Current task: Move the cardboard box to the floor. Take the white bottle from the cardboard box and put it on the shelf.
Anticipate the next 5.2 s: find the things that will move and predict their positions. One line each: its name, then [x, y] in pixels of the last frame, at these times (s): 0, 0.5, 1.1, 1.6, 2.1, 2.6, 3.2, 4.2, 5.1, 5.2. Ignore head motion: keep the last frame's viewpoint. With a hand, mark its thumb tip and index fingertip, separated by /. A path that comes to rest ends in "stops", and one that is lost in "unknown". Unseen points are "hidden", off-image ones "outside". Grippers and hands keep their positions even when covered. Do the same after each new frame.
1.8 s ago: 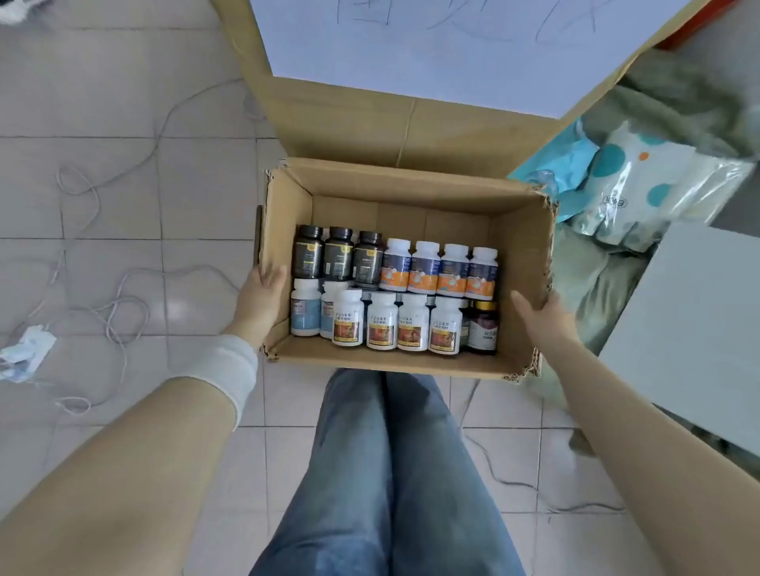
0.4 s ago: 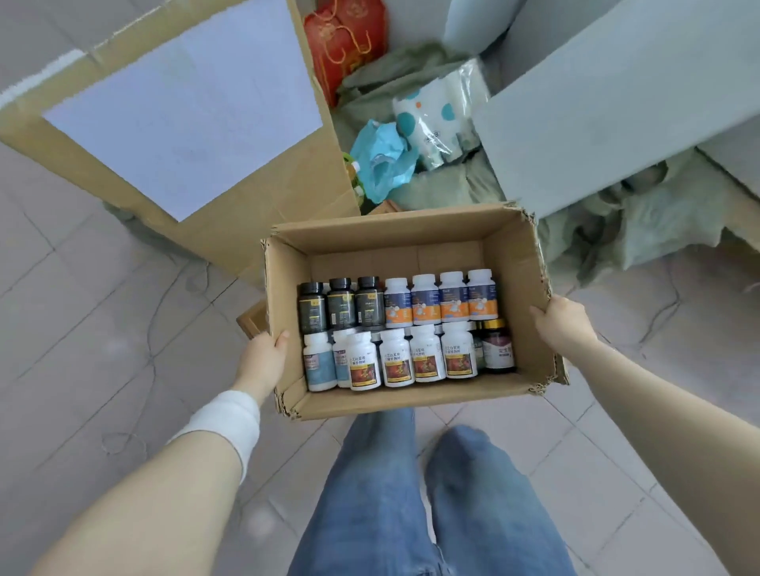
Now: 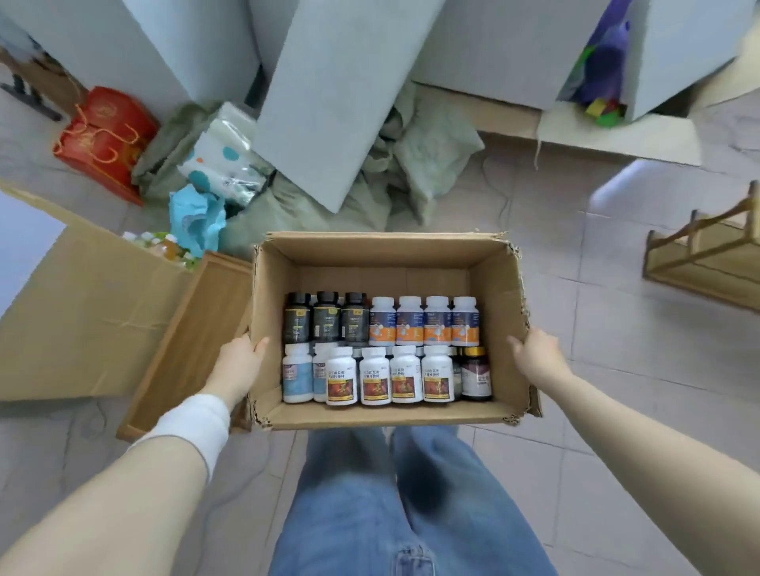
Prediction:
open cardboard box: [389, 330] [641, 319] outside outside outside outside stops
white bottle with brown label: [406, 375] [406, 375] [406, 375] [406, 375] [406, 375] [406, 375] [406, 375] outside outside outside
white bottle with brown label: [437, 374] [437, 374] [437, 374] [437, 374] [437, 374] [437, 374] [437, 374] outside outside outside
left hand: [264, 335]/[255, 349] [558, 244]/[538, 248] outside outside outside outside outside outside outside outside
right hand: [513, 336]/[525, 343] outside outside outside outside outside outside outside outside outside

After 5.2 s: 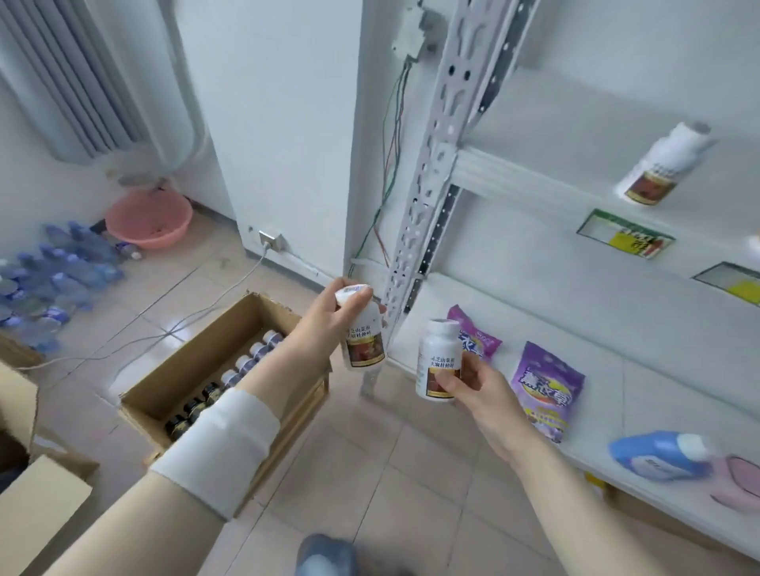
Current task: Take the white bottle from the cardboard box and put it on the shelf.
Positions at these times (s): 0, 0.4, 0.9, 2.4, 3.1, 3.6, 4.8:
white bottle with brown label: [360, 327] [510, 255] [668, 61] [655, 83] [672, 66] stops
white bottle with brown label: [439, 360] [735, 346] outside [659, 97] [665, 90] stops
left hand: [368, 287]/[371, 293] [671, 225]/[642, 223] outside [675, 72]/[678, 61] outside [606, 41]/outside [180, 417]/[181, 413]
right hand: [431, 374]/[433, 359] [706, 365]/[718, 341] outside [644, 111]/[664, 94] [745, 15]/[742, 17] [707, 43]/[712, 19] [254, 368]/[251, 361]

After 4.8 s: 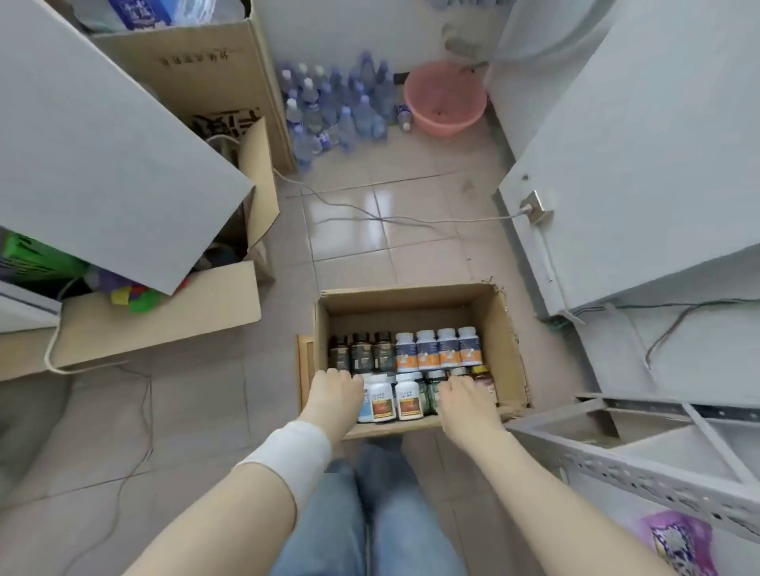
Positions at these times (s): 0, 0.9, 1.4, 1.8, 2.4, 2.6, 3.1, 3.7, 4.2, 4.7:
white bottle with brown label: [381, 398] [383, 401] [410, 373] [737, 533] hidden hidden hidden hidden hidden hidden
white bottle with brown label: [408, 397] [409, 399] [469, 394] outside hidden hidden hidden hidden hidden hidden
left hand: [350, 390]/[352, 378] [389, 380]/[370, 378] [419, 365]/[411, 354] outside unknown
right hand: [444, 406]/[445, 389] [398, 402]/[420, 390] [457, 401]/[475, 384] outside unknown

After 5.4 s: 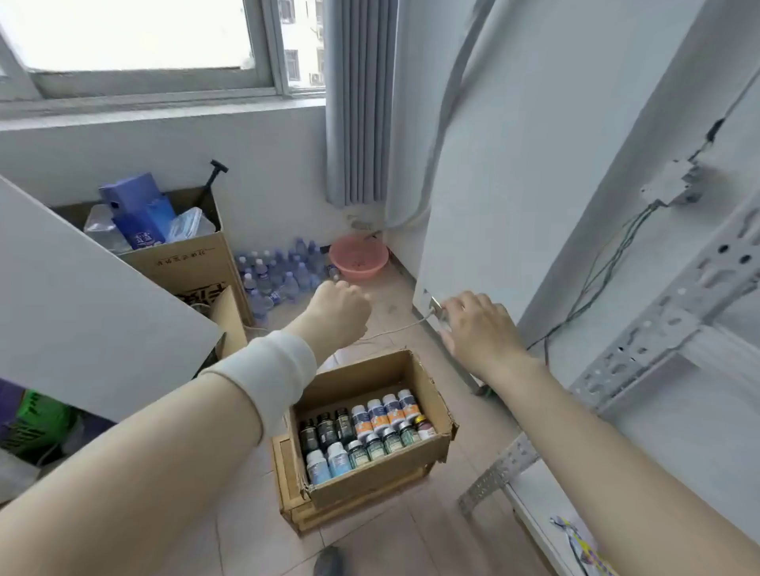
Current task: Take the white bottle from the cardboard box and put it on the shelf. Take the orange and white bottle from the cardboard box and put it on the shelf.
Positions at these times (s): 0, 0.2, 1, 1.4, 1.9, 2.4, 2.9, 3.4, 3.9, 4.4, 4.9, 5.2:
orange and white bottle with blue band: [362, 422] [362, 422] [362, 422] [361, 423] [358, 408] [355, 378] [427, 379] outside outside outside outside outside
orange and white bottle with blue band: [378, 416] [378, 416] [378, 416] [376, 416] [377, 404] [399, 391] [488, 414] outside hidden outside outside outside
left hand: [365, 317]/[361, 300] [324, 338]/[321, 327] [354, 402]/[348, 400] [362, 407]/[356, 407] [358, 396]/[353, 393] [351, 360]/[350, 365] [434, 345]/[443, 359] outside unknown
right hand: [438, 323]/[446, 301] [385, 344]/[391, 330] [383, 409]/[384, 397] [371, 414]/[373, 400] [374, 407]/[371, 391] [396, 388]/[393, 381] [492, 409]/[475, 396] unknown

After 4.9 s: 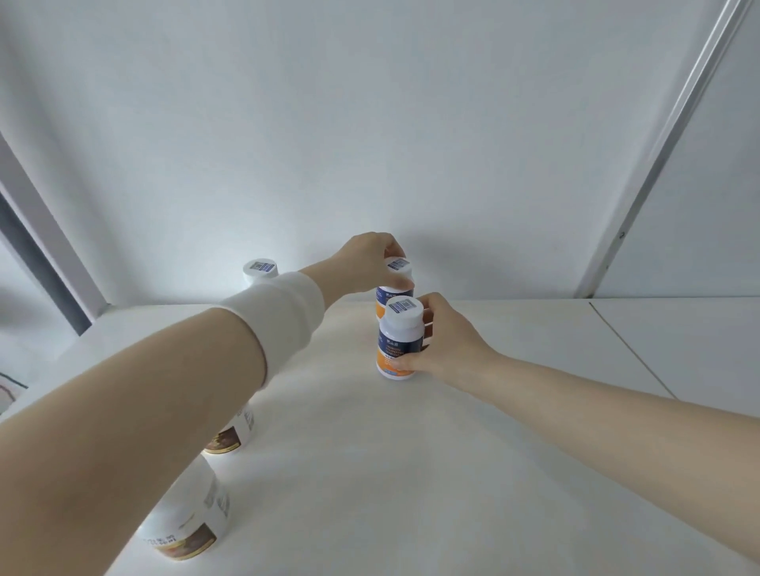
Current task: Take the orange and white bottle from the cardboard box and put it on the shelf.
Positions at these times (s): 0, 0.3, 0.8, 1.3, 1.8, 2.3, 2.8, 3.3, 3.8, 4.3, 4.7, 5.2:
left hand: [409, 282]/[403, 259] [412, 283]/[403, 260] [402, 277]/[392, 246] [202, 401]/[226, 325] unknown
right hand: [384, 358]/[403, 312] [383, 362]/[402, 316] [399, 361]/[416, 307] [390, 473]/[393, 358] unknown

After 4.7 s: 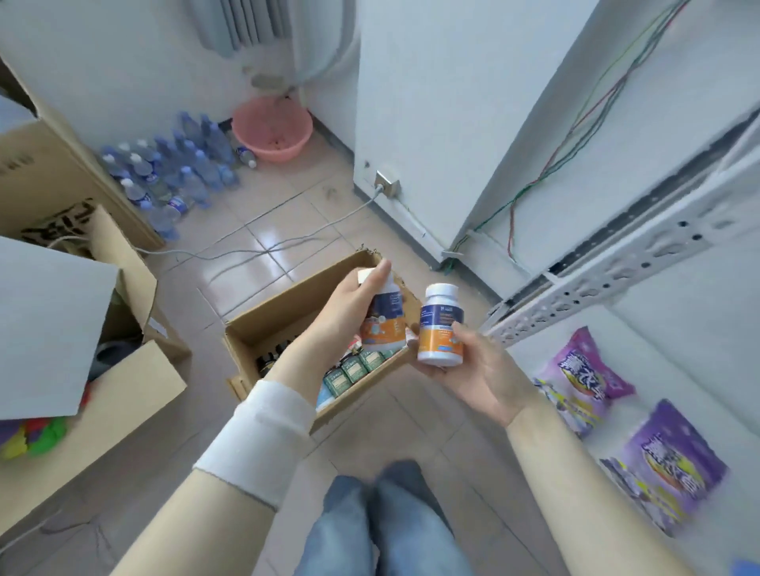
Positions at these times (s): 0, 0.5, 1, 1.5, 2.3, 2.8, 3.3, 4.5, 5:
orange and white bottle with blue band: [381, 310] outside hidden outside outside outside hidden hidden hidden
orange and white bottle with blue band: [441, 325] outside hidden hidden outside outside hidden hidden hidden

